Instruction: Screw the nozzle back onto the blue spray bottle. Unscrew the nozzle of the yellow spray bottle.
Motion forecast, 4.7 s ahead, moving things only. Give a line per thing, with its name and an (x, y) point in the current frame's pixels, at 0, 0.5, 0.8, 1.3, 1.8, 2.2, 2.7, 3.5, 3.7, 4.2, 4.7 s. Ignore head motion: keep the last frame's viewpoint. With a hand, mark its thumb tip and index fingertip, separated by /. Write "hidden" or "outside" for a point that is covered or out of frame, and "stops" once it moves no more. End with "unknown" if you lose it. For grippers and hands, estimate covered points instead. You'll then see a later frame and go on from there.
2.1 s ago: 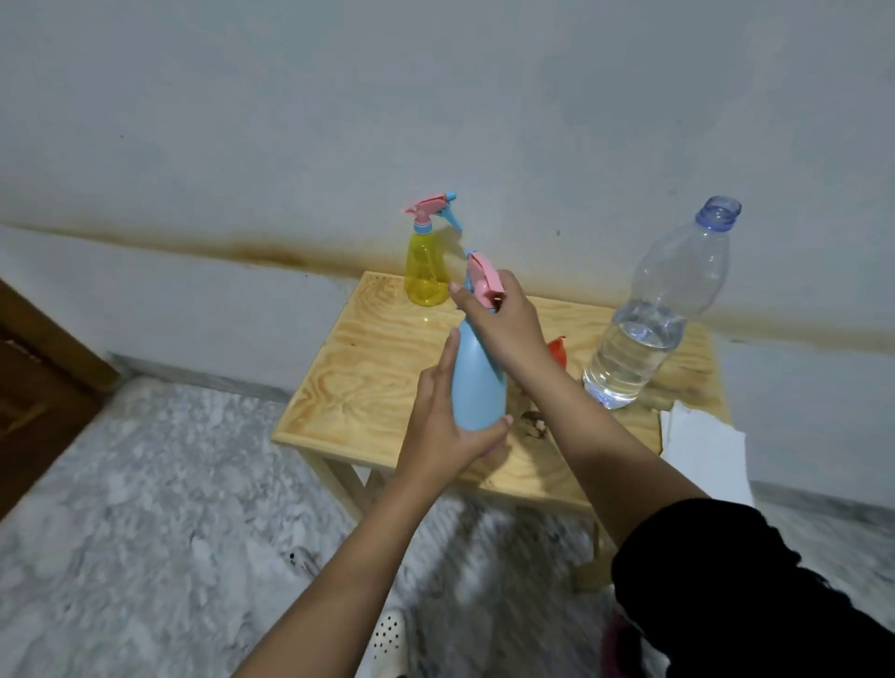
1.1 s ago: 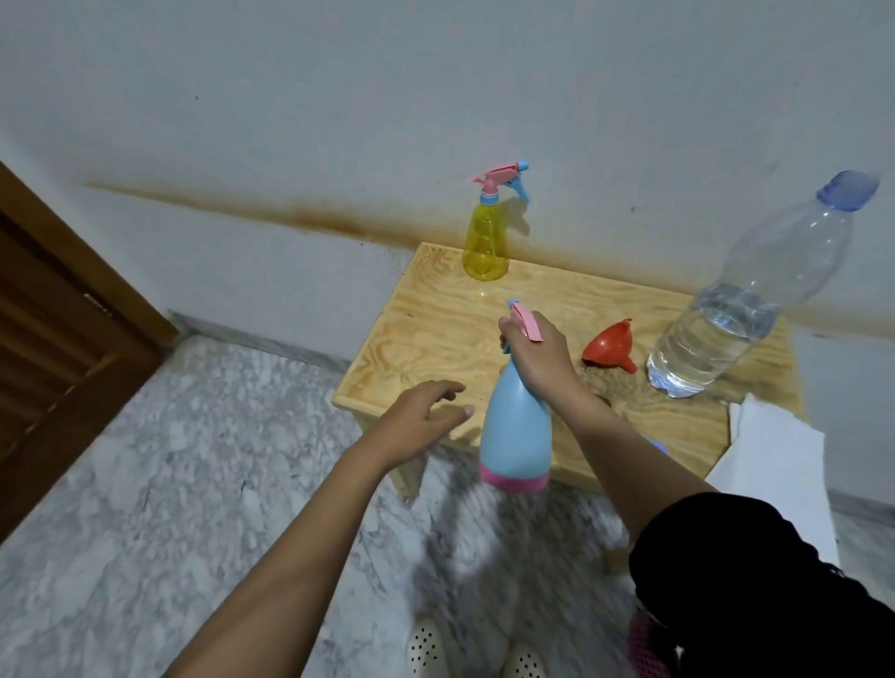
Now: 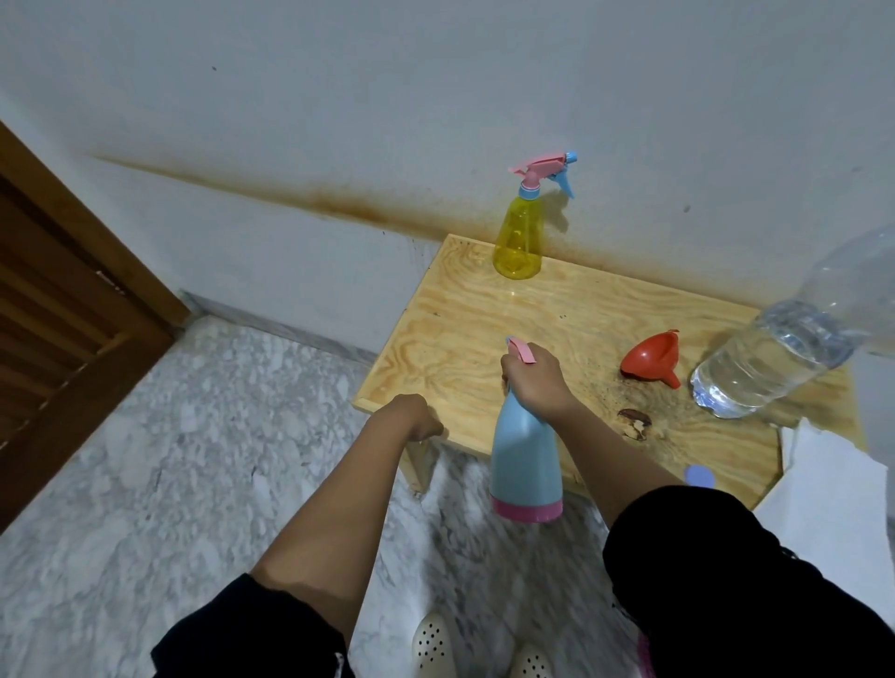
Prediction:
blue spray bottle: (526, 447) (522, 454) (525, 456) (526, 453) (523, 431) (556, 351) (617, 270) (641, 264) stops
left hand: (439, 427)/(418, 428) (429, 427)/(414, 427) (422, 422)/(410, 420) (427, 423)/(412, 418) (457, 415)/(447, 415) (557, 391)/(547, 323) (635, 290)/(612, 259) (636, 284)/(629, 246) (636, 280)/(623, 252) (532, 266)/(515, 263) (530, 239)/(524, 217)
right hand: (511, 361)/(508, 379) (504, 366)/(502, 379) (503, 368)/(506, 379) (506, 366)/(505, 379) (517, 338)/(520, 343) (570, 264)/(594, 267) (623, 229)/(669, 206) (653, 225)/(702, 218) (648, 234)/(704, 223) (588, 269)/(609, 266) (517, 196)/(537, 193)

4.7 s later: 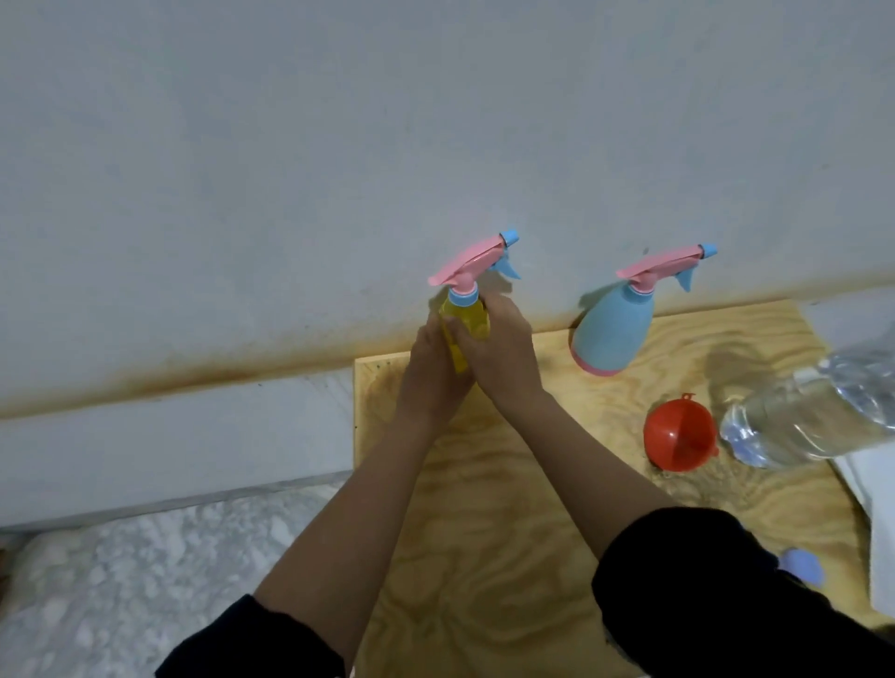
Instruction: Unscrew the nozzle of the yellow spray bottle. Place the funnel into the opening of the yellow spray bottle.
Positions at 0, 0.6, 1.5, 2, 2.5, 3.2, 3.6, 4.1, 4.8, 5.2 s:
yellow spray bottle body: (464, 333) (542, 395) (692, 559) (689, 539) (639, 528) (595, 531) (607, 537) (595, 530) (597, 533) (604, 538)
pink and blue spray nozzle with tube: (471, 264) (581, 294) (758, 466) (820, 462) (866, 419) outside (668, 439) (622, 458) stops
left hand: (483, 352)/(455, 319) (584, 425)/(519, 358) (735, 587)/(687, 503) (748, 580)/(674, 487) (703, 576)/(621, 497) (643, 560)/(584, 501) (664, 571)/(588, 497) (638, 563)/(576, 493) (641, 568)/(569, 493) (642, 569)/(584, 498)
right hand: (448, 312)/(467, 293) (540, 332)/(562, 329) (739, 506)/(704, 468) (745, 504)/(759, 459) (791, 460)/(757, 442) outside/(882, 336) (654, 473)/(645, 469) (628, 489)/(629, 477) (668, 472)/(703, 397) (665, 468)/(706, 400)

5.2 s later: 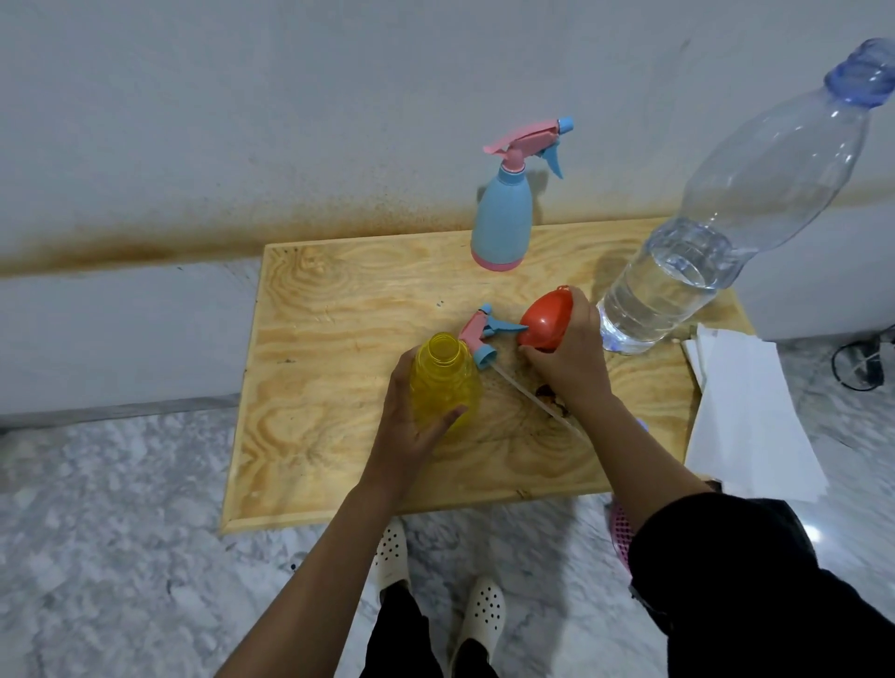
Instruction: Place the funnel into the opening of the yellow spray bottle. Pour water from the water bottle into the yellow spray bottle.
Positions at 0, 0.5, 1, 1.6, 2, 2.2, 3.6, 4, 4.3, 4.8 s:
red funnel: (547, 320) (552, 275) (444, 338) (444, 327) stops
large clear water bottle: (720, 224) (720, 224) (720, 224) (720, 224) (720, 224) (720, 224) (797, 235) (700, 331) (675, 346) (724, 325)
left hand: (463, 403)/(418, 340) (471, 404)/(421, 348) (467, 406)/(426, 347) (471, 407)/(416, 343) (478, 458)/(436, 430) (589, 423)/(548, 379) outside/(773, 41) (691, 253)/(582, 225) (598, 312)/(515, 302) (608, 308)/(517, 307)
right hand: (523, 342)/(566, 282) (514, 293)/(573, 241) (420, 382)/(465, 277) (423, 389)/(493, 275) (561, 436)/(588, 377) (655, 431)/(678, 390) (708, 310)/(792, 144) (669, 378)/(698, 229) (674, 391)/(660, 262) (703, 373)/(670, 240)

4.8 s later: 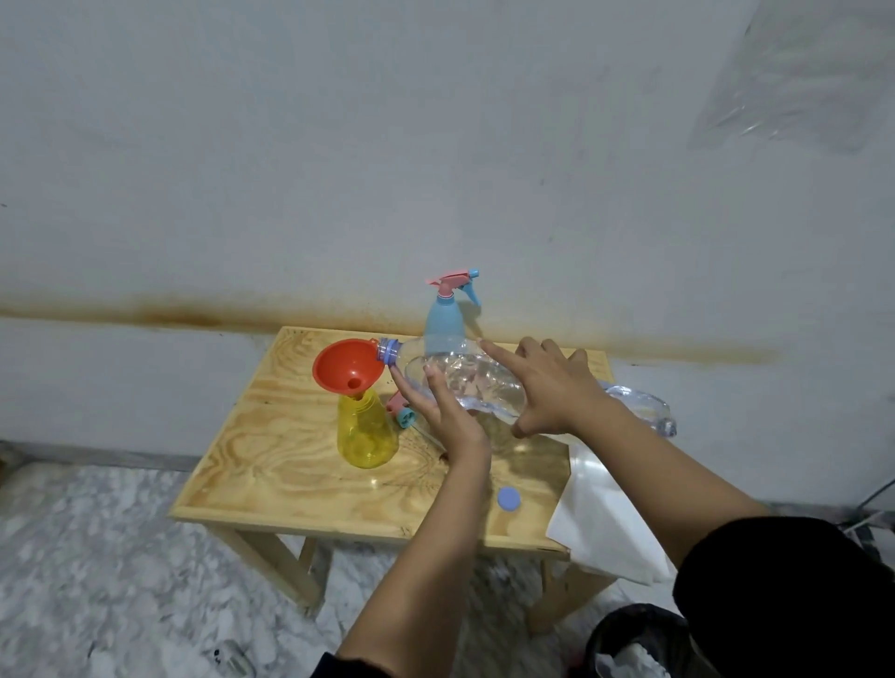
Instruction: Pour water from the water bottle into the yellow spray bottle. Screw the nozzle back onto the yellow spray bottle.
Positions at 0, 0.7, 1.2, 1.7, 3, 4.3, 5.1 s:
large clear water bottle: (515, 387) (520, 381) (522, 377) (509, 386) (576, 332) (575, 351) (578, 342)
left hand: (429, 358)/(392, 360) (424, 368)/(399, 370) (426, 363)/(400, 362) (420, 358)/(391, 355) (604, 311)/(579, 256) (598, 333)/(578, 266) (369, 434)/(336, 426)
right hand: (508, 421)/(481, 331) (514, 415)/(477, 327) (513, 411)/(478, 323) (502, 417)/(474, 328) (545, 357)/(599, 304) (583, 392)/(595, 368) (360, 386)/(404, 343)

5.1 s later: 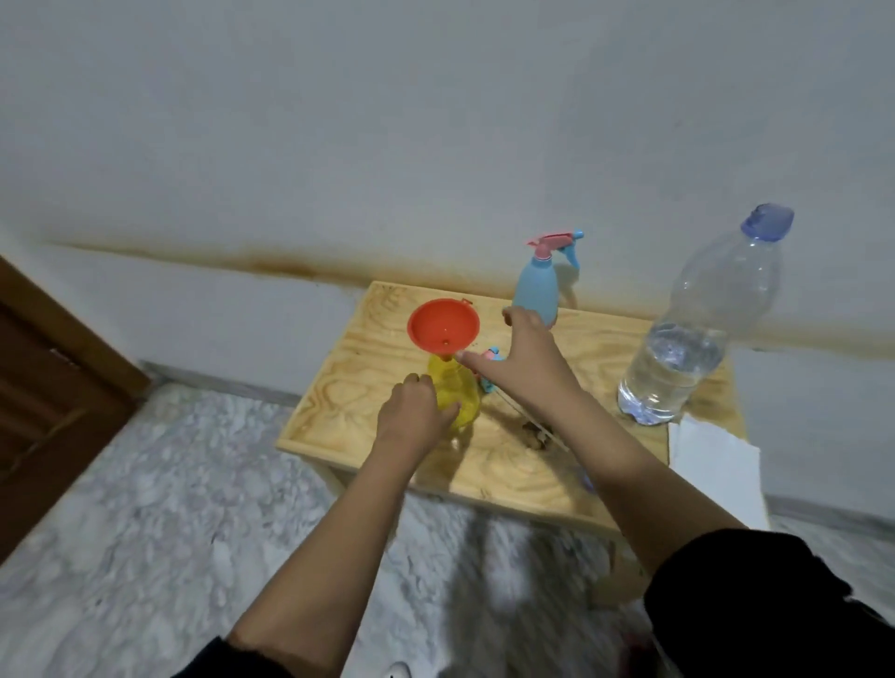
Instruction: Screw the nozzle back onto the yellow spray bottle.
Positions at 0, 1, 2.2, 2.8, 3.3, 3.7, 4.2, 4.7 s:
red funnel: (443, 326) (439, 315) (437, 309) (448, 289) (555, 349) (576, 370) (586, 364) (586, 364)
left hand: (457, 396)/(425, 385) (458, 371)/(438, 346) (458, 369)/(439, 343) (458, 371)/(436, 346) (458, 375)/(440, 347) (462, 371)/(439, 347) (458, 375)/(438, 345) (453, 379)/(441, 349)
right hand: (455, 348)/(501, 306) (415, 337)/(459, 285) (415, 335)/(459, 277) (427, 310)/(473, 260) (535, 372)/(573, 333) (559, 389)/(593, 358) (538, 369)/(555, 339) (477, 374)/(491, 375)

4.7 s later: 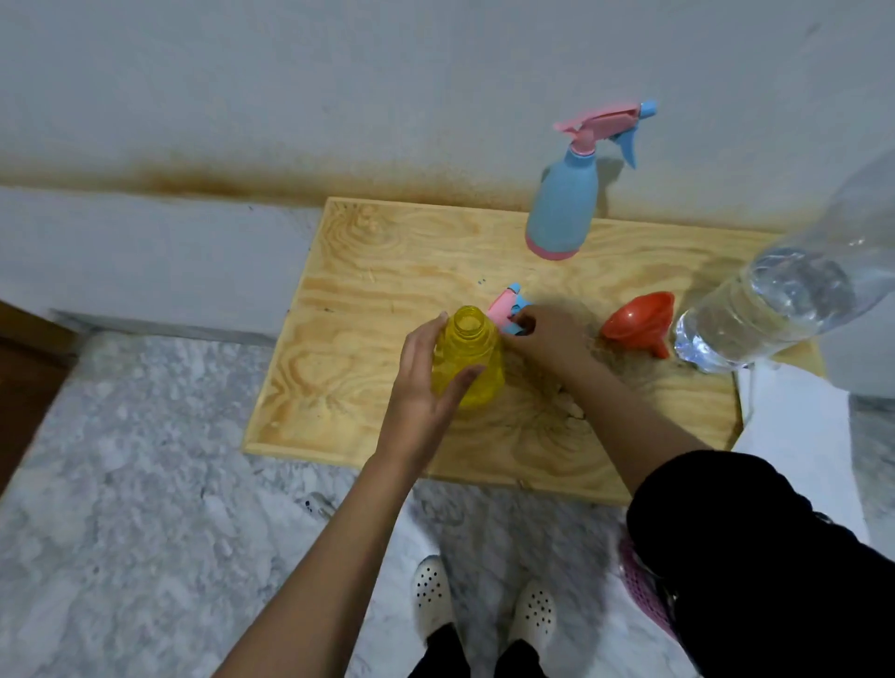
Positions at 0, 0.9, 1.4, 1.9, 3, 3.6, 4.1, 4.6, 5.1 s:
yellow spray bottle body: (468, 361) (466, 365) (466, 366) (462, 370) (482, 360) (476, 350) (477, 330) (481, 331) (483, 321)
pink and blue spray nozzle with tube: (505, 306) (544, 95) (542, 43) (481, 264) (544, 173) (541, 138) (548, 103) (575, 83) (564, 64)
left hand: (477, 359)/(452, 314) (474, 363)/(448, 314) (473, 362)/(446, 314) (482, 372)/(448, 316) (513, 372)/(475, 250) (512, 364)/(470, 231) (517, 345)/(454, 211) (512, 349)/(456, 204) (512, 339)/(455, 189)
right hand: (496, 330)/(510, 326) (509, 177)/(520, 135) (503, 146)/(517, 100) (463, 308)/(469, 277) (528, 234)/(518, 203) (532, 218)/(520, 177) (547, 157)/(504, 164) (515, 169)/(498, 155) (505, 173)/(516, 121)

